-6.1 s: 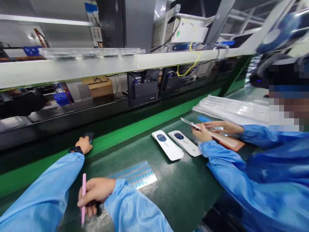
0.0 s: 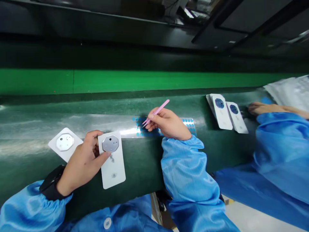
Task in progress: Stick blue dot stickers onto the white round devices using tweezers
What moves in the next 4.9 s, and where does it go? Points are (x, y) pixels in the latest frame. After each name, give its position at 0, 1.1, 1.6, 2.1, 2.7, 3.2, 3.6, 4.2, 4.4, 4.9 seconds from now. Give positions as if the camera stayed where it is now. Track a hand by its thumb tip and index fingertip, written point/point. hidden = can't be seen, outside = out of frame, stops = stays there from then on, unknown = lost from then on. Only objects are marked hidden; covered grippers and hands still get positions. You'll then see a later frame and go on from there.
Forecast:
pink tweezers: (156, 113) (145, 105) (145, 104) (137, 116) (135, 117) stops
white phone back cover: (112, 160) (120, 150) stops
blue dot sticker: hidden (133, 119) (132, 119) (124, 133) stops
left hand: (108, 151)/(101, 135) (117, 139)/(116, 133) (118, 139)/(116, 132) stops
right hand: (145, 115)/(149, 118) (132, 108)/(139, 110) (133, 106)/(138, 110) (122, 119)/(130, 123) (123, 120)/(128, 124) stops

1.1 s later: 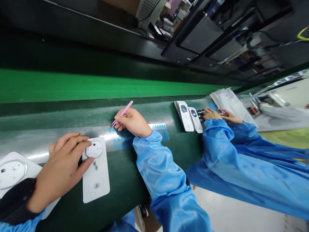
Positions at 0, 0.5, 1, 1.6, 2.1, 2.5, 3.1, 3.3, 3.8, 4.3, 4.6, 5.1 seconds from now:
pink tweezers: (122, 114) (121, 113) (113, 126) (112, 127) (112, 126) (112, 126) (112, 126) (111, 126) (111, 127) (111, 126) (109, 127) (113, 125)
blue dot sticker: (110, 130) (110, 129) (99, 148) (100, 147) (99, 147) (99, 147) (99, 148) (99, 147) (99, 147) (99, 147) (99, 146) hidden
left hand: (92, 155)/(91, 147) (92, 154)/(91, 145) (93, 154)/(94, 143) (93, 155)/(94, 143) (93, 154)/(94, 143) (93, 154)/(94, 143) (92, 154)/(94, 144) (93, 154)/(94, 144) (92, 155)/(94, 144) (90, 155)/(98, 150) (91, 154)/(96, 149) (90, 156)/(99, 148)
right hand: (109, 118)/(116, 119) (110, 115)/(115, 119) (96, 132)/(105, 135) (99, 132)/(104, 136) (96, 131)/(104, 136) (98, 130)/(104, 135) (97, 131)/(103, 135) (99, 131)/(103, 135) (98, 131)/(103, 135) (99, 132)/(103, 135) (97, 132)/(102, 135) (96, 130)/(105, 133)

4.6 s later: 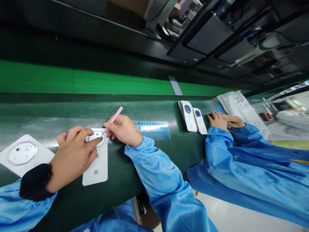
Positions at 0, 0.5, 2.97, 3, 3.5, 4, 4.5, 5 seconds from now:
pink tweezers: (113, 121) (116, 119) hidden hidden hidden (123, 115) (116, 116) (115, 115)

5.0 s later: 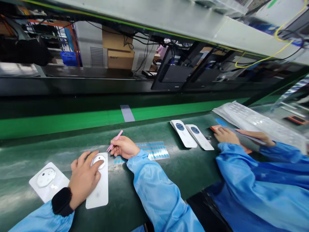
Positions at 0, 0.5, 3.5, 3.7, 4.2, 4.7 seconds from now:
pink tweezers: (115, 141) (115, 141) (123, 143) (118, 143) stops
white phone back cover: (127, 113) (127, 113) (93, 119) (85, 117) (81, 119) (68, 116)
left hand: (92, 167)/(101, 163) (93, 168)/(102, 163) (118, 117)/(115, 113) (106, 115)/(101, 110) (85, 113)/(78, 110) (71, 104)/(66, 99)
right hand: (106, 142)/(110, 146) (106, 142)/(111, 146) (118, 143)/(121, 145) (114, 141)/(116, 145) (114, 141)/(115, 145) (112, 141)/(114, 144)

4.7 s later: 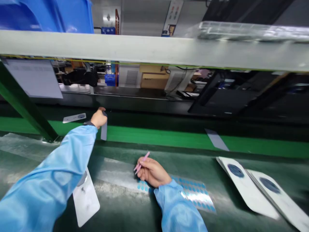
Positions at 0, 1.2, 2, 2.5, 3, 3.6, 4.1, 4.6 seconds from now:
pink tweezers: (142, 163) (148, 163) (149, 163) (137, 170) (136, 170) stops
white phone back cover: (104, 126) (118, 214) stops
blue dot sticker: hidden hidden (139, 178) (125, 189) stops
left hand: (107, 116)/(104, 112) (116, 194)/(118, 185) (114, 200)/(118, 188) (117, 193)/(120, 184) (118, 194)/(121, 187) stops
right hand: (137, 160)/(138, 162) (138, 165)/(142, 168) (139, 165)/(143, 169) (125, 170)/(133, 177) (127, 172)/(131, 178) stops

